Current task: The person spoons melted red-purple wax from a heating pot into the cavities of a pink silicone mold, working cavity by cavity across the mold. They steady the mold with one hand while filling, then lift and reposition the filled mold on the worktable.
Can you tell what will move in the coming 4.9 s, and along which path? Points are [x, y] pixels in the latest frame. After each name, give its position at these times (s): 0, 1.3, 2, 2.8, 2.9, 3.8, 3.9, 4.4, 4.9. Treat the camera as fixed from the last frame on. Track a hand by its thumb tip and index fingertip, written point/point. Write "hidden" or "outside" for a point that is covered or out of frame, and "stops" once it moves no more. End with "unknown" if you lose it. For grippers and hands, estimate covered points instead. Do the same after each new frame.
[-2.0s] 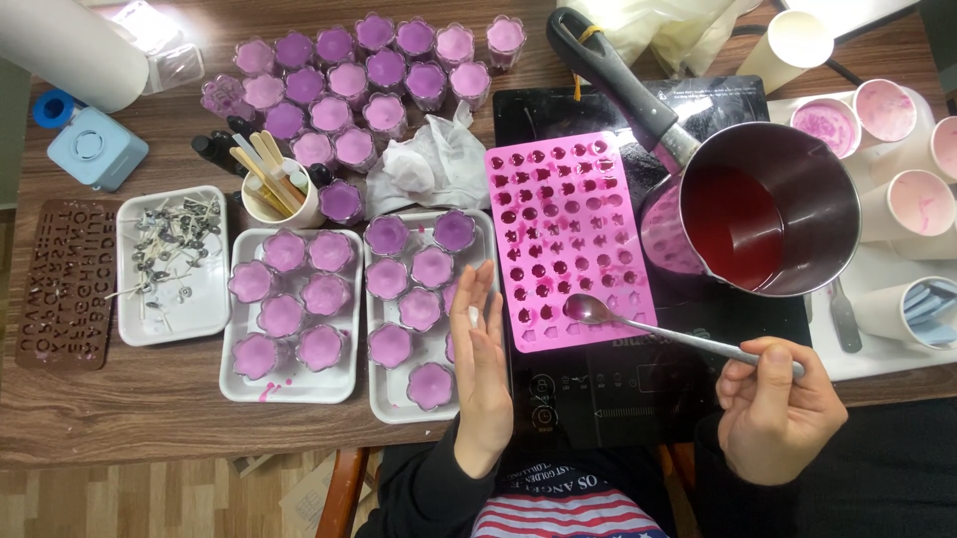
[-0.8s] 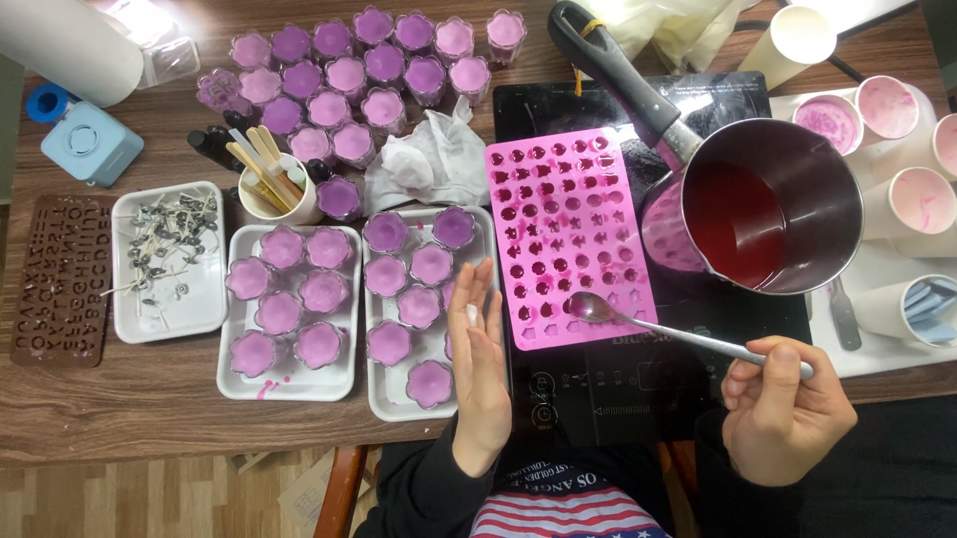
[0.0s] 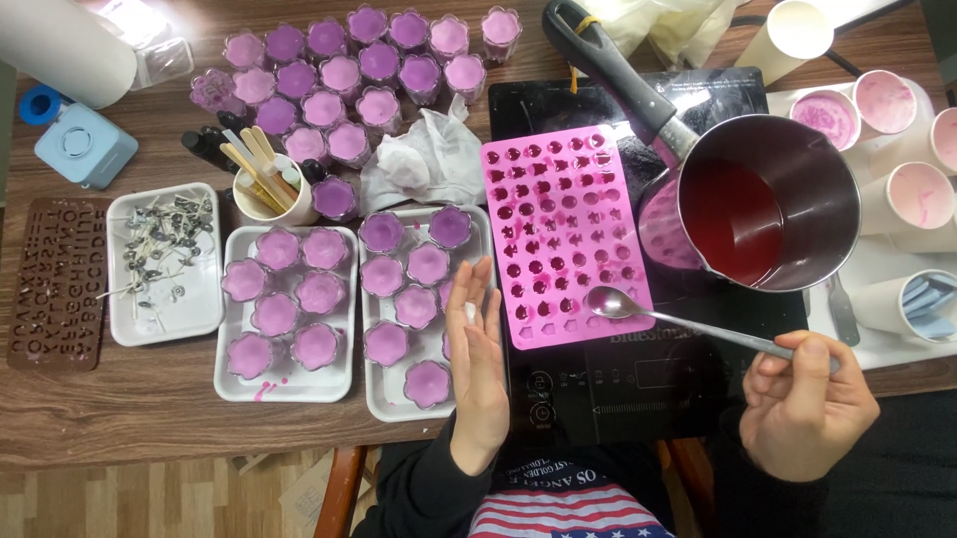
long metal spoon: [706, 330] [675, 355] [682, 351] [838, 251] [821, 267] [793, 265] [791, 266] [771, 304] [698, 324]
right hand: [814, 337]/[778, 349] [759, 378]/[750, 379] [777, 374]/[764, 377] outside/[931, 334] [946, 327]/[895, 319] [914, 311]/[865, 321] [911, 311]/[868, 321] [910, 336]/[862, 347] [805, 326]/[773, 339]

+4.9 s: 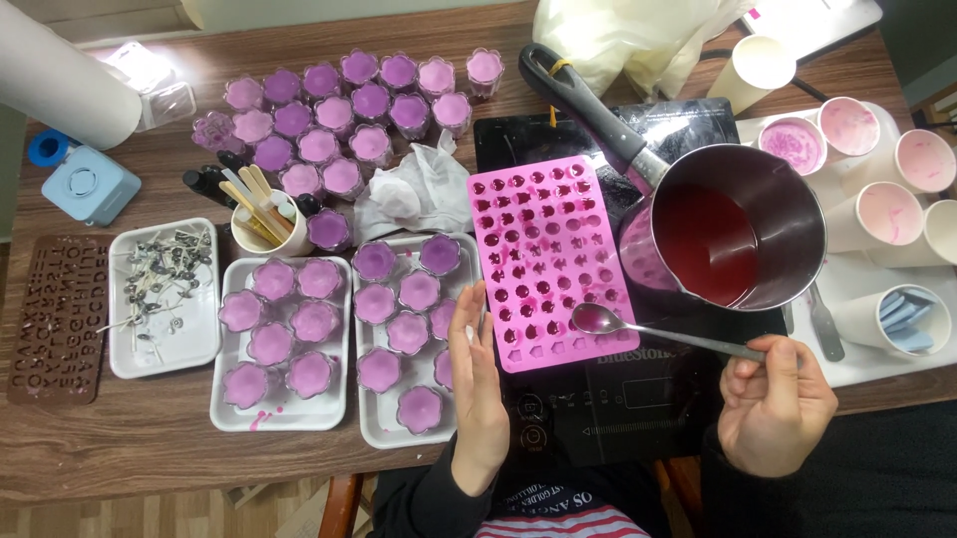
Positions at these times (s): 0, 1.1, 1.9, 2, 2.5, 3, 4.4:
long metal spoon: [685, 339] [687, 344] [701, 340] [700, 340] [690, 345] [707, 340] [748, 274]
right hand: [787, 339]/[757, 353] [788, 344]/[753, 360] [809, 342]/[770, 358] [808, 341]/[770, 357] [792, 349]/[753, 362] [821, 343]/[784, 358] [866, 301]/[825, 311]

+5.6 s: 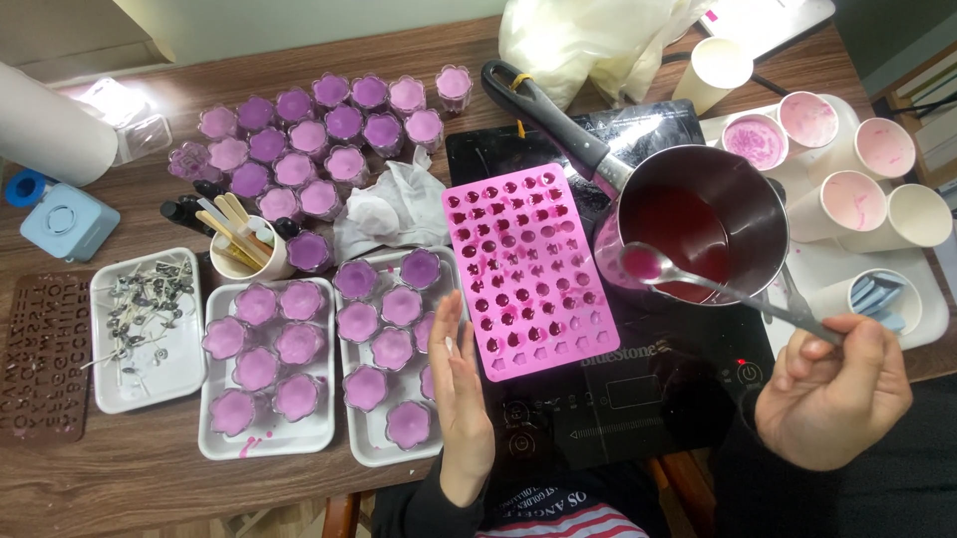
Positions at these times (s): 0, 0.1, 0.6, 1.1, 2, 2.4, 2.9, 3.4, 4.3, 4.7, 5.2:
long metal spoon: [740, 299] [727, 309] [682, 343] [681, 343] [688, 347] [701, 341] [689, 343] [690, 345] [747, 310] [758, 269] [725, 290]
right hand: [870, 332]/[828, 346] [857, 339]/[816, 353] [792, 351]/[759, 362] [783, 343]/[752, 358] [786, 352]/[751, 366] [811, 345]/[775, 362] [792, 344]/[756, 358] [789, 347]/[753, 364] [871, 332]/[835, 351] [870, 299]/[822, 304] [804, 287]/[767, 300]

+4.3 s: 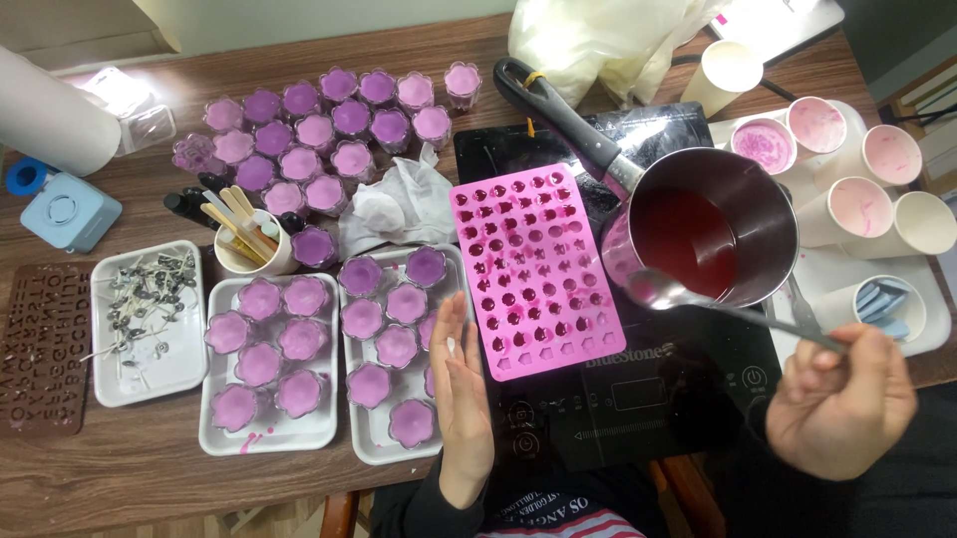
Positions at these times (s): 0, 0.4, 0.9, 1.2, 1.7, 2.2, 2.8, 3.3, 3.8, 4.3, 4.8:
long metal spoon: [751, 317] [763, 276] [729, 297] [732, 284] [740, 284] [755, 310] [714, 351] [704, 360] [708, 361] stops
left hand: [444, 352]/[445, 298] [448, 350]/[448, 299] [463, 343]/[448, 294] [459, 344]/[447, 295] [459, 348]/[447, 296] [461, 347]/[452, 295] [466, 343]/[456, 292] stops
right hand: [875, 340]/[840, 358] [875, 307]/[827, 311] [809, 295]/[771, 307] [849, 307]/[809, 322] [867, 319]/[820, 327] [898, 351]/[843, 361] [830, 372]/[792, 382] [810, 374]/[772, 386] [813, 381]/[772, 392] [814, 392]/[772, 402] [810, 398]/[768, 405]

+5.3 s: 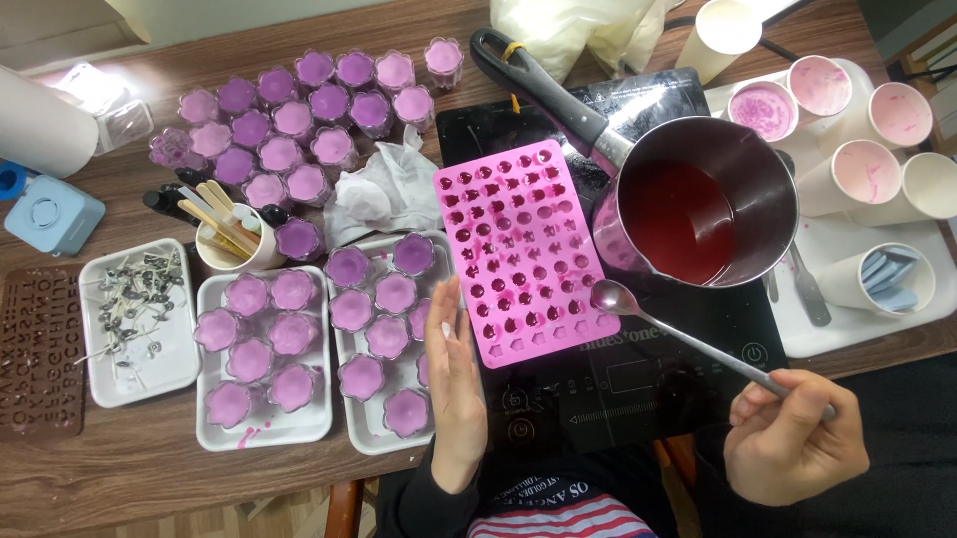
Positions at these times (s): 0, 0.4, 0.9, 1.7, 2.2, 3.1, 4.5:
long metal spoon: [706, 350] [693, 358] [685, 365] [689, 372] [698, 360] [738, 249] [712, 289]
right hand: [813, 381]/[773, 387] [789, 389]/[764, 384] [769, 410]/[757, 408] [772, 418]/[760, 414] [799, 395]/[787, 390] [828, 263]/[786, 269] [842, 306]/[800, 324]

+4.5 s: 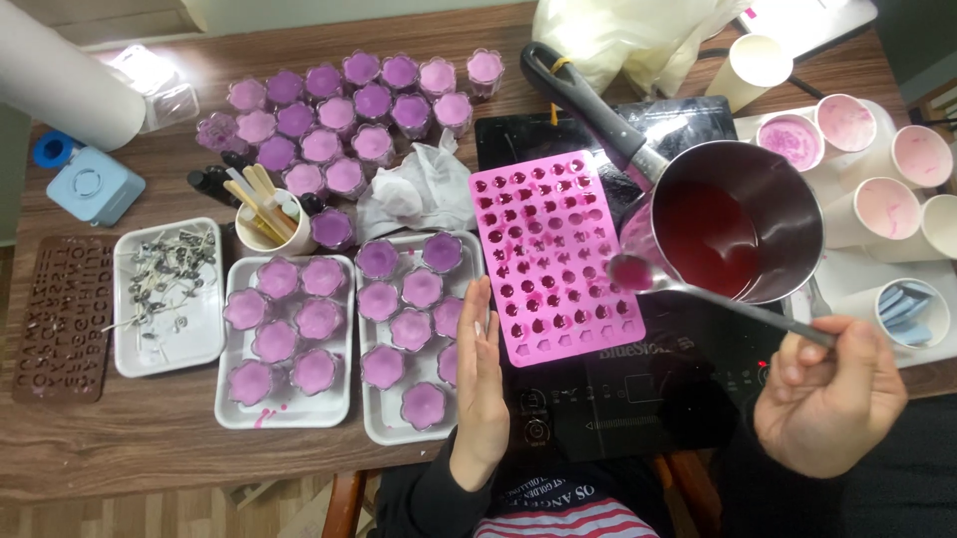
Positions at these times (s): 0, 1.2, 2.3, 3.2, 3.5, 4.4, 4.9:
long metal spoon: [733, 305] [624, 344] [626, 346] [628, 346] [640, 341] [651, 352] [632, 375]
right hand: [863, 329]/[820, 344] [713, 331]/[686, 340] [715, 336]/[687, 347] [716, 335]/[689, 346] [736, 330]/[706, 342] [741, 348]/[711, 363] [717, 390]/[703, 385]

